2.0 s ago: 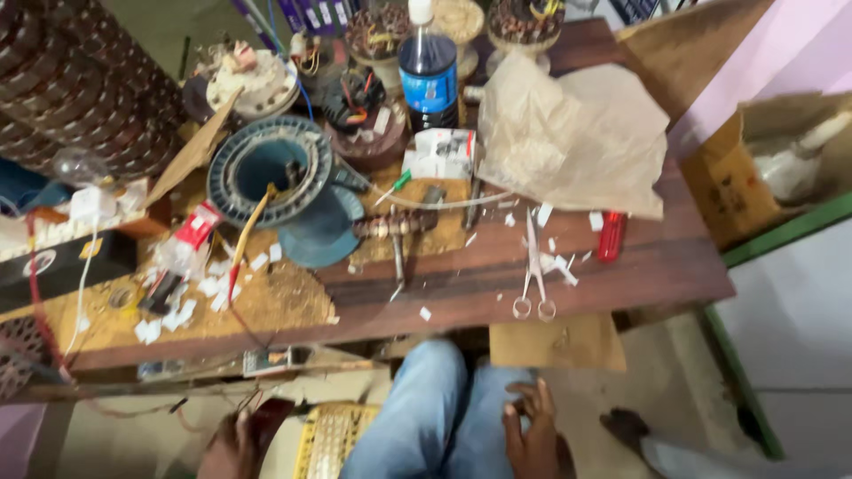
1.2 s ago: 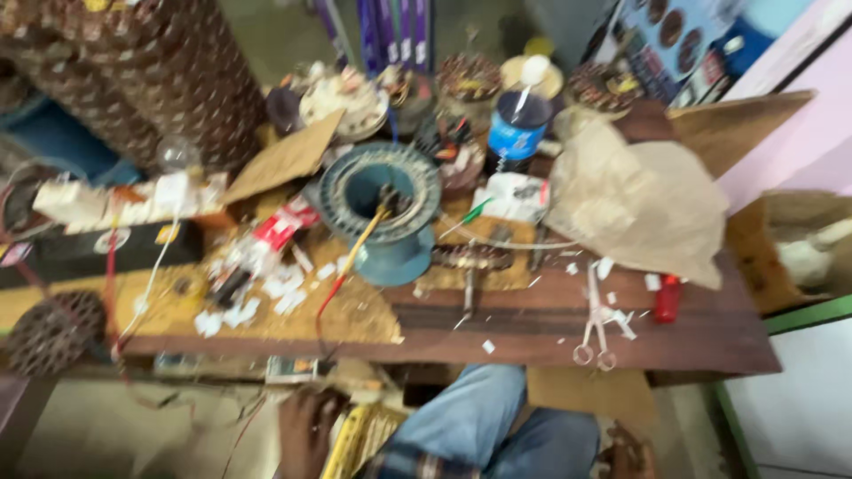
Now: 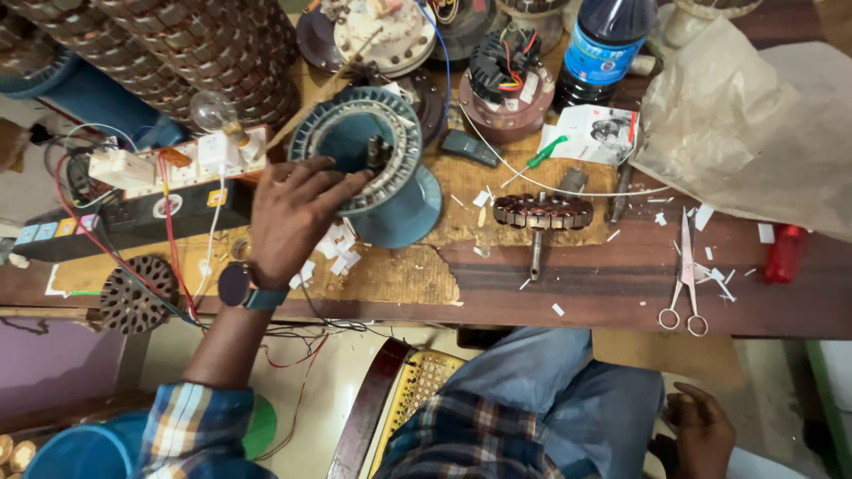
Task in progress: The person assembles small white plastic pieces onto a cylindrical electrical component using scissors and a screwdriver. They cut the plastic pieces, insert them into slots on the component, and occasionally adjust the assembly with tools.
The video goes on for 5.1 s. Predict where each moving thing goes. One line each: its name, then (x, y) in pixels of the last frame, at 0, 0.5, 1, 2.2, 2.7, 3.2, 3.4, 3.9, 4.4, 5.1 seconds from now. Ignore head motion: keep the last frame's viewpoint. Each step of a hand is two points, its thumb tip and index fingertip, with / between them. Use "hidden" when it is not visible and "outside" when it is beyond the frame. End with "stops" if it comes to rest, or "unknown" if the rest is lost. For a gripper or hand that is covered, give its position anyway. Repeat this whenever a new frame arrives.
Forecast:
blue spool-shaped stand with ribbed rim: (366, 162) (391, 176) stops
left hand: (344, 199)/(368, 172) (483, 255)/(474, 252) (473, 200)/(474, 188) (464, 211)/(467, 191) (461, 190)/(459, 180) (461, 192)/(463, 190) (461, 195)/(455, 178) (463, 180)/(461, 174) (445, 189)/(441, 188) (468, 197)/(467, 198)
right hand: (679, 397)/(673, 387) (674, 399)/(664, 390) (700, 418)/(695, 404) (573, 391)/(572, 380) (621, 378)/(619, 367) (704, 397)/(695, 388) (700, 359)/(698, 355) (677, 337)/(706, 323) (667, 365)/(767, 343) (689, 337)/(722, 311)

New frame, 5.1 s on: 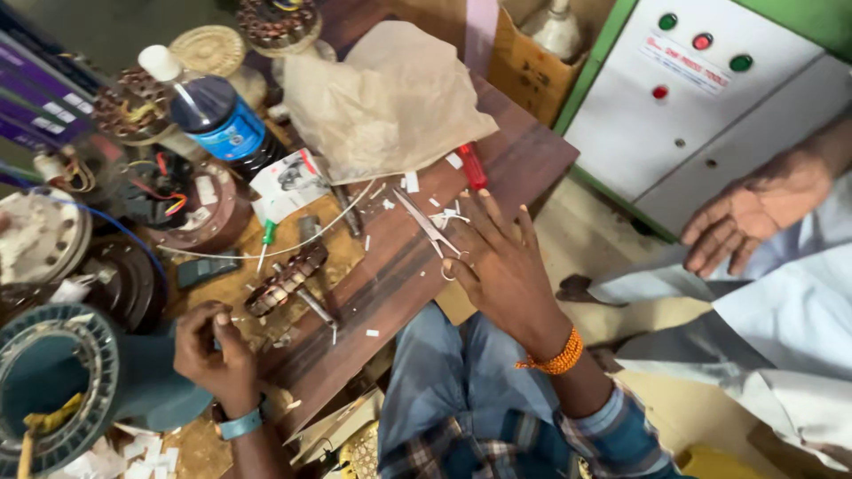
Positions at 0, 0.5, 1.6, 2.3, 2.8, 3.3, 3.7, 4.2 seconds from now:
left hand: (217, 310)/(220, 310) (237, 310)/(237, 305) (246, 309)/(250, 308) unknown
right hand: (449, 268)/(451, 234) (437, 283)/(434, 254) (431, 342)/(427, 332) outside (808, 289)/outside unknown

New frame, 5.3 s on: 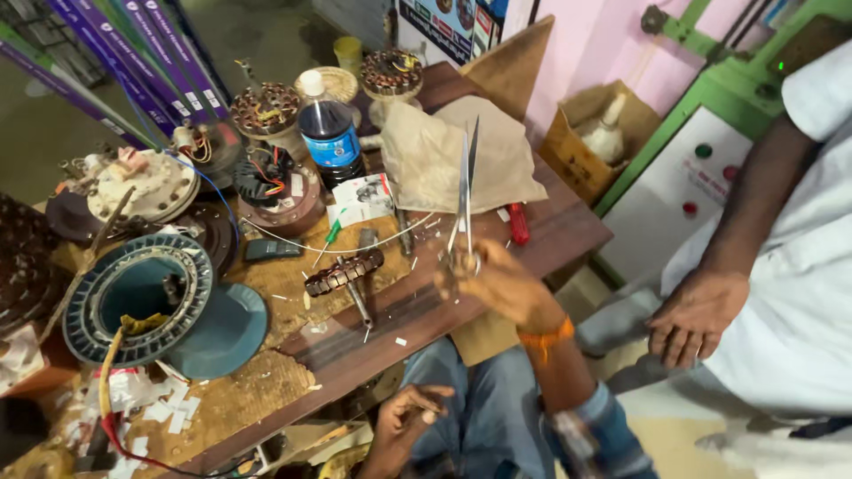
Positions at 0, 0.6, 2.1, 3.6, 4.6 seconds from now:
steel scissors: (465, 206) (504, 208) (404, 390) (471, 318) (425, 389)
small white plastic piece: hidden (403, 342) (381, 358) (424, 352) (402, 347)
left hand: (431, 414)/(430, 412) (410, 332)/(412, 321) (373, 353)/(376, 354) (412, 362)/(415, 351) (393, 347)/(397, 348)
right hand: (462, 267)/(444, 248) (489, 231)/(479, 228) (430, 464)/(401, 427) (433, 356)/(437, 342) (446, 461)/(430, 434)

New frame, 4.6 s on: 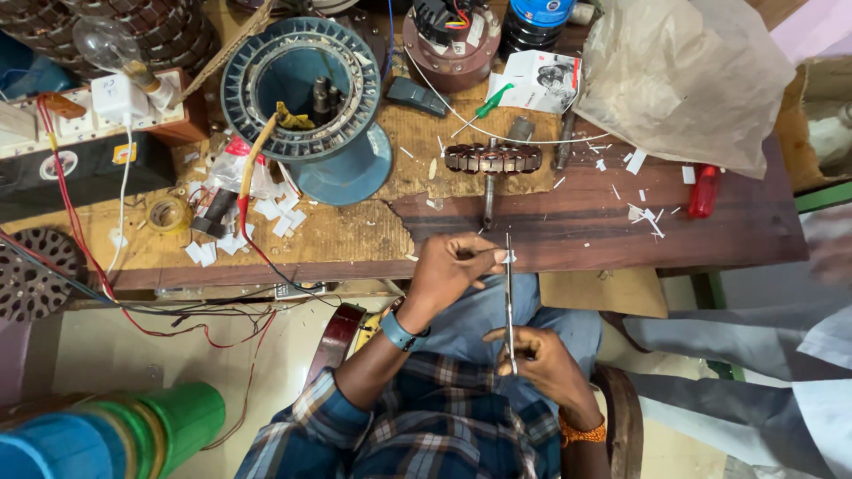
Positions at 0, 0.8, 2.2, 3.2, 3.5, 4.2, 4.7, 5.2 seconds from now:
steel scissors: (510, 306) (623, 218) (593, 207) stops
small white plastic piece: (509, 257) (490, 256) (526, 266) (537, 274) (536, 288) (524, 290) (521, 278) (526, 290)
left hand: (501, 254)/(501, 255) (481, 259)/(481, 226) (514, 263)/(524, 247) (526, 277)/(530, 266) (526, 289)/(527, 280) (510, 291)/(508, 286) (509, 281)/(511, 273) (509, 307)/(525, 278)
right hand: (494, 373)/(487, 342) (615, 277)/(629, 257) (537, 279)/(539, 260) (536, 283)/(548, 276) (535, 294)/(548, 289) (530, 293)/(536, 284) (528, 279)/(529, 271) (534, 290)/(530, 287)

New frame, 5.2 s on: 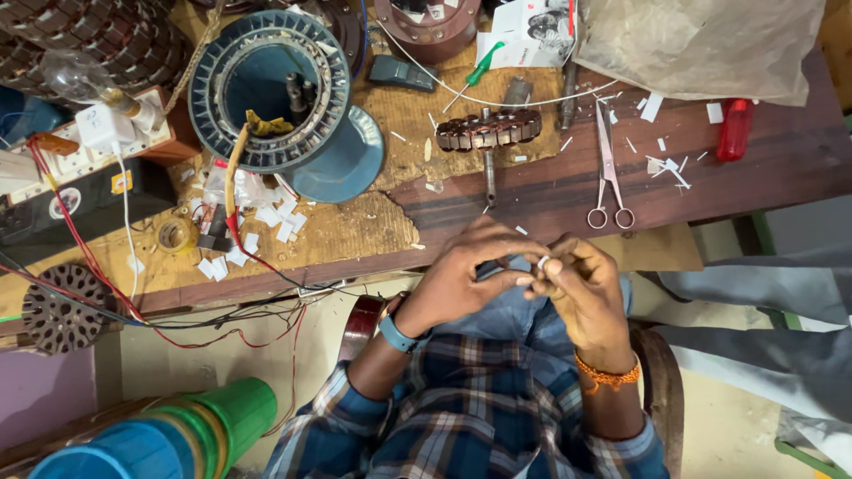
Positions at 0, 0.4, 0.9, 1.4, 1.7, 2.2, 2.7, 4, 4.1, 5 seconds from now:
copper-wound stator with steel shaft: (489, 132) (489, 132) (498, 127) (494, 155) (485, 151) (491, 150) (488, 154) (505, 157) stops
small white plastic piece: (543, 262) (536, 274) (601, 218) (525, 172) (499, 176) (506, 170) hidden (528, 161) (527, 163) (523, 173)
left hand: (527, 283)/(539, 252) (532, 277)/(537, 268) (492, 165)/(505, 104) (505, 167)/(503, 61) (496, 166)/(484, 73) (500, 155)/(505, 118) (502, 154)/(500, 115) (518, 168)/(527, 138) (521, 168)/(531, 136) (516, 168)/(533, 132)
right hand: (552, 261)/(548, 258) (545, 273)/(539, 273) (600, 232)/(609, 214) (540, 171)/(545, 169) (509, 171)/(512, 170) (513, 165)/(521, 162) (529, 144)/(524, 132) (550, 167)/(543, 154) stops

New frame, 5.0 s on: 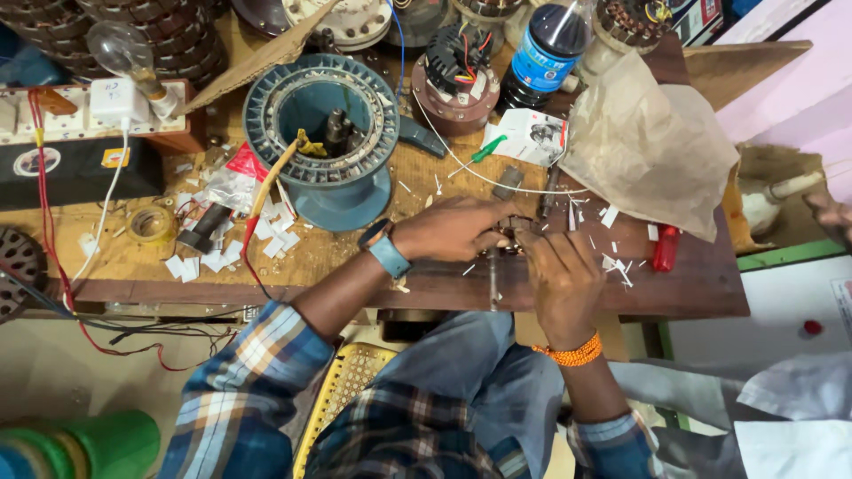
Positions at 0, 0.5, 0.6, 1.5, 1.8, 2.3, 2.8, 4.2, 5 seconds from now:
copper-wound stator with steel shaft: (503, 234) (495, 247) (496, 249) (494, 257) (493, 250) (491, 266) (492, 272) (473, 254) (471, 218)
small white plastic piece: (508, 248) (505, 253) (502, 253) (496, 261) (496, 250) (495, 268) (498, 270) (468, 252) hidden
left hand: (501, 242)/(519, 216) (502, 265)/(503, 218) (499, 265)/(501, 223) (492, 263)/(491, 234) (487, 257)/(489, 229) (489, 275)/(485, 237) (492, 282)/(478, 259) (467, 273)/(477, 228) (470, 246)/(479, 205)
right hand: (527, 249)/(526, 234) (509, 263)/(524, 228) (508, 264)/(521, 231) (498, 269)/(508, 243) (497, 261)/(507, 238) (494, 282)/(510, 249) (499, 286)/(509, 257) (492, 264)/(495, 234) (486, 158)/(467, 139)

